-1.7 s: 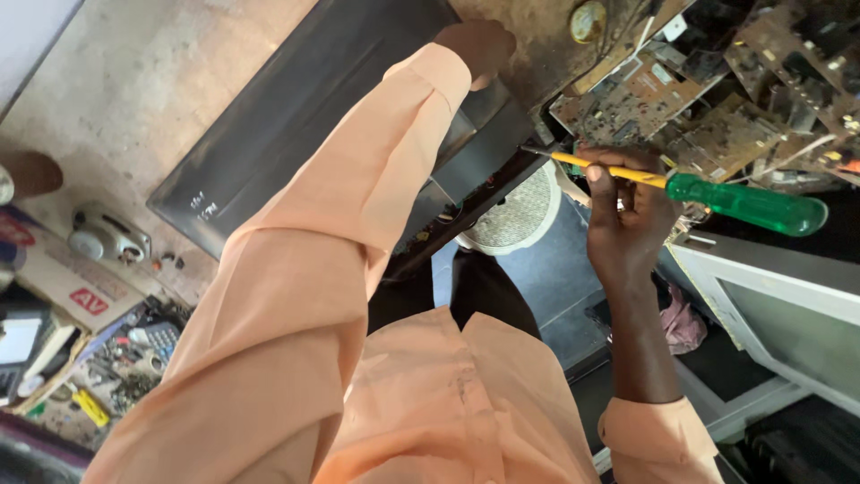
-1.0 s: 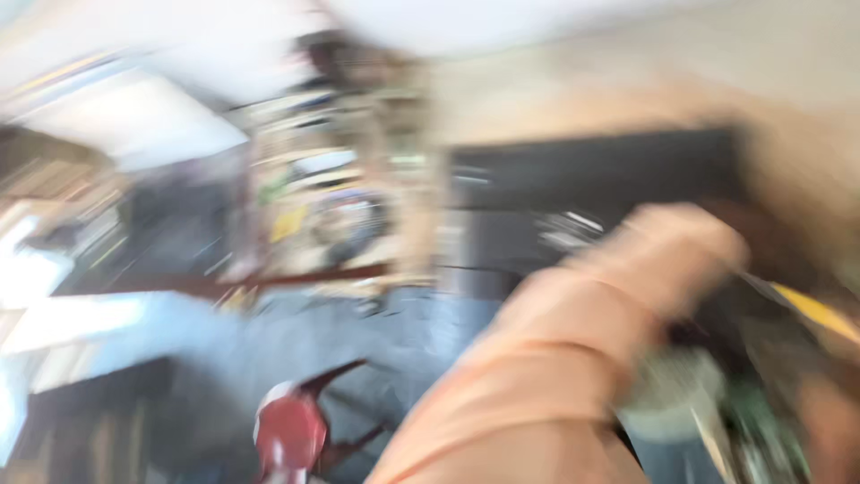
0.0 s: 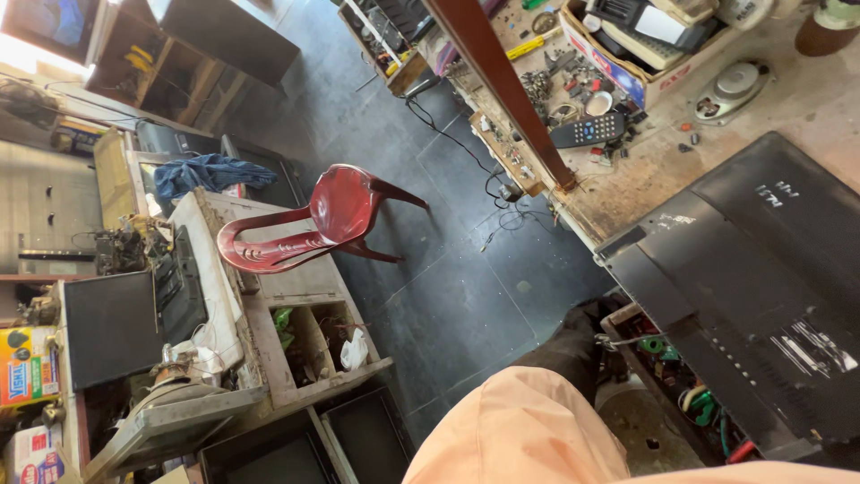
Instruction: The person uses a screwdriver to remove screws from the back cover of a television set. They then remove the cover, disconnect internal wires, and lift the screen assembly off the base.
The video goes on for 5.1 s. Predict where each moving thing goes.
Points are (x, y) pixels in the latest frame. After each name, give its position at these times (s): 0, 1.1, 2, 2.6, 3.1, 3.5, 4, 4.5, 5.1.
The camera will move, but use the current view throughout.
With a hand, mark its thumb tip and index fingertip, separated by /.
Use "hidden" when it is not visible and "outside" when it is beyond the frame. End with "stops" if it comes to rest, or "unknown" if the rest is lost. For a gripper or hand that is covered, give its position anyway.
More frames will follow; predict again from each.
left hand: (819, 366)/(835, 369) outside outside outside outside outside outside outside outside
right hand: (814, 455)/(820, 453) outside outside outside outside outside outside outside outside

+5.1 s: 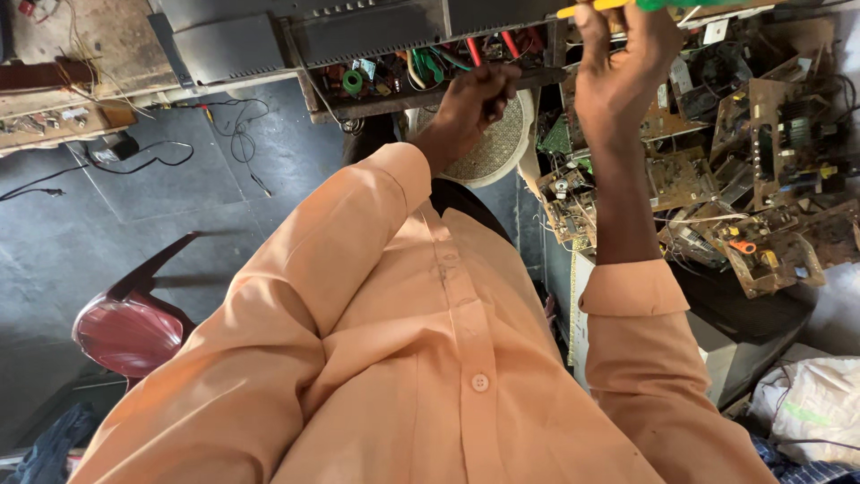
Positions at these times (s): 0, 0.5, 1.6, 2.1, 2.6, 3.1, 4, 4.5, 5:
green-handled screwdriver with yellow shaft: (632, 3) outside (536, 50) (530, 56) (543, 47) (537, 36) (523, 35) (512, 38) (440, 68)
left hand: (498, 79)/(514, 76) (491, 73)/(513, 74) (432, 82)/(446, 76) (478, 66)/(478, 45) (481, 59)/(463, 47) (484, 51)/(475, 35) (476, 42)/(469, 22) (472, 45)/(462, 21) (484, 26)/outside
right hand: (582, 13)/outside (605, 13)/outside (488, 54)/(491, 38) (466, 64)/(482, 63) (463, 62)/(471, 51) (457, 52)/(463, 35) (455, 60)/(446, 15) (443, 61)/(432, 16) (496, 97)/(502, 64)

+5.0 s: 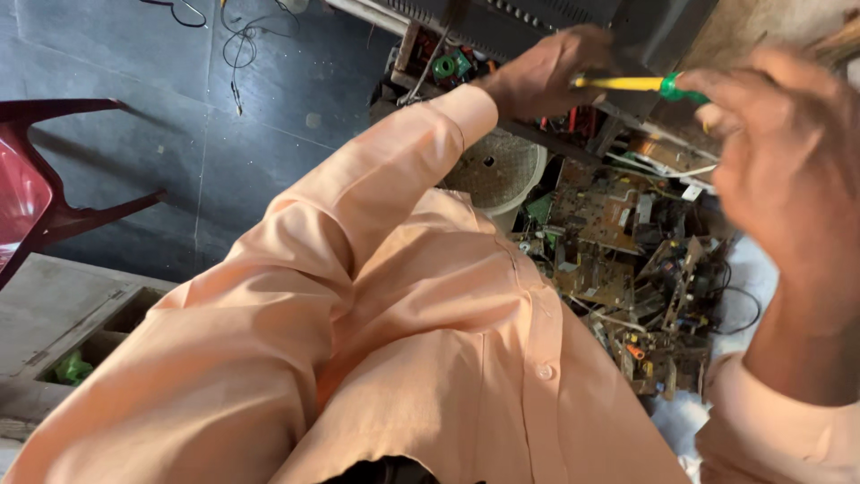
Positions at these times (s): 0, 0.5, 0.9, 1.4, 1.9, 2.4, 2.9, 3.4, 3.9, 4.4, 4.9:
green-handled screwdriver with yellow shaft: (668, 86) (664, 94) (662, 80) (652, 80) (648, 70) (567, 23) outside (469, 14) (466, 2) (508, 2) (561, 46)
left hand: (600, 93)/(608, 64) (608, 107)/(618, 59) (600, 104)/(593, 73) (601, 94)/(606, 77) (600, 91)/(605, 48) (443, 88)/(430, 53) (480, 88)/(467, 56) (449, 36)/(449, 2) (482, 31)/outside (493, 38)/(489, 1) (452, 62)/(460, 82)
right hand: (701, 122)/(721, 103) (707, 100)/(699, 92) (700, 91)/(687, 84) (700, 88)/(678, 77) (673, 74)/(678, 72) (625, 49)/(647, 18) (512, 1)/outside (522, 3)/outside (504, 31)/outside (482, 36)/(490, 4) (519, 52)/(522, 37)

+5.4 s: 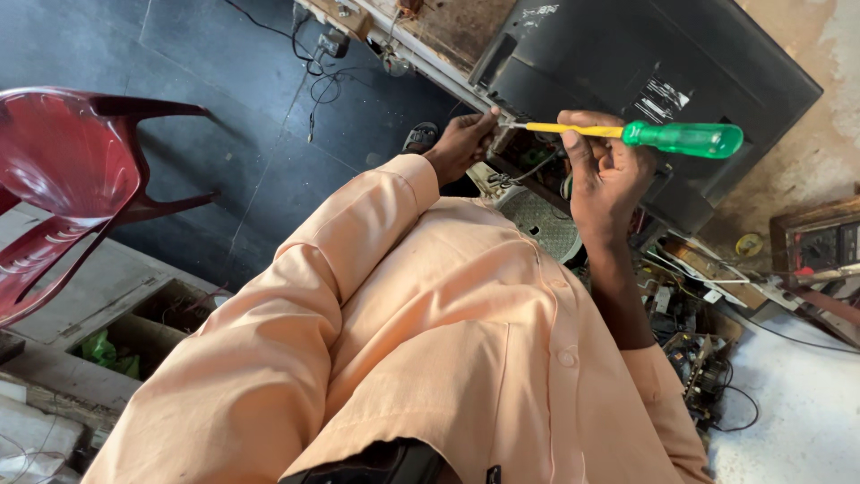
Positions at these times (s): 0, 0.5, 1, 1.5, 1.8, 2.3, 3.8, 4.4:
green-handled screwdriver with yellow shaft: (629, 133) (544, 96) (540, 92) (538, 93) (529, 99) (498, 59) (518, 72) (526, 99)
left hand: (496, 111)/(493, 135) (463, 96)/(473, 96) (512, 108)/(510, 95) (509, 108)/(506, 90) (505, 110)/(503, 85) (498, 103)/(508, 83) (503, 114)/(522, 77) (482, 111)/(476, 102)
right hand: (566, 130)/(572, 119) (516, 94)/(519, 84) (509, 97)/(513, 89) (501, 85)/(508, 72) (499, 94)/(504, 61) (509, 50)/(523, 40) (488, 53)/(518, 36) (495, 94)/(504, 81)

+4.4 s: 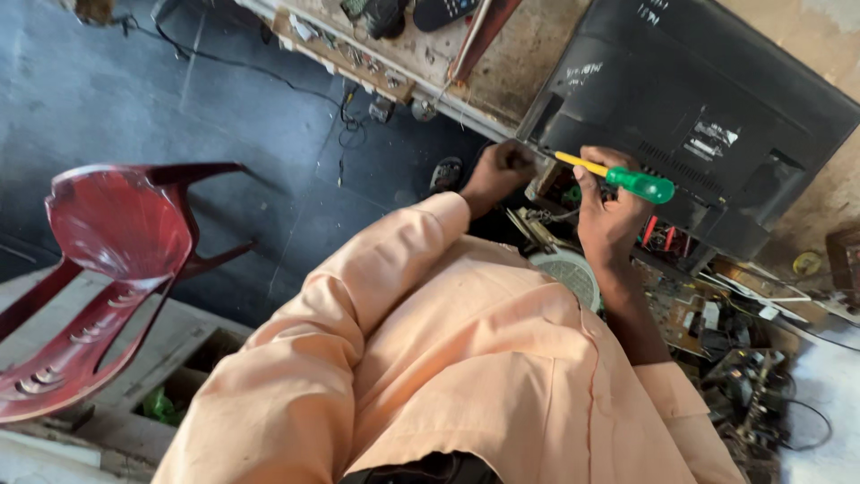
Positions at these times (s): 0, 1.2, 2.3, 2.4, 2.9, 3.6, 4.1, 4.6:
green-handled screwdriver with yellow shaft: (610, 173) (638, 186) (650, 132) (658, 142) outside outside outside outside
left hand: (540, 172)/(532, 163) (522, 144)/(527, 161) (559, 137)/(546, 165) (560, 137)/(547, 164) (530, 135)/(526, 142) outside outside unknown
right hand: (577, 170)/(587, 159) (591, 174)/(604, 166) (602, 129)/(615, 123) (610, 131)/(622, 126) outside outside outside outside

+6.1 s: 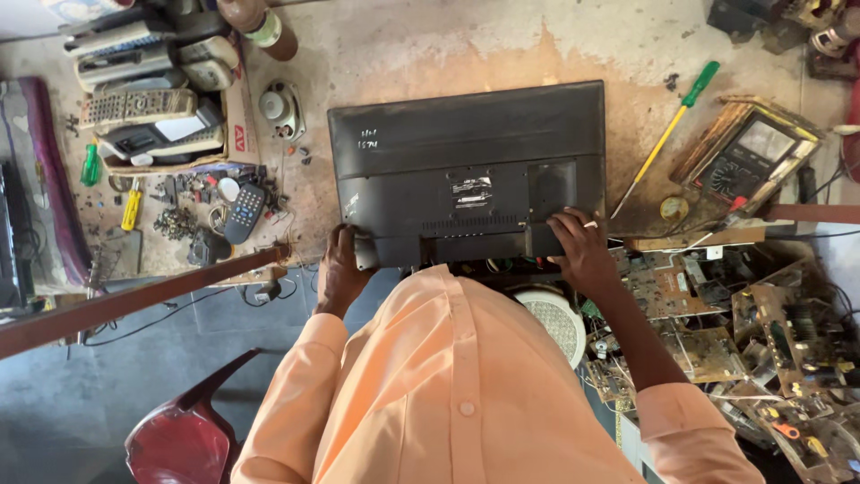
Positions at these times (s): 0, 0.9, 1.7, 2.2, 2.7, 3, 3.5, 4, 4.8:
black plastic TV back cover: (470, 212) (479, 222) (480, 278) (477, 290) stops
left hand: (378, 268)/(354, 227) (373, 268)/(335, 228) (311, 243)/(323, 271) (326, 242)/(329, 277) (329, 244)/(331, 276) (328, 245)/(331, 278) (326, 247)/(334, 278) (329, 247)/(337, 276) (332, 244)/(337, 275)
right hand: (550, 260)/(552, 221) (556, 266)/(549, 235) (537, 280)/(546, 269) (585, 282)/(586, 279) (501, 170)/(505, 168) (514, 177)/(510, 173) (513, 187)/(513, 181) (508, 169)/(508, 164) (502, 296)/(511, 282)

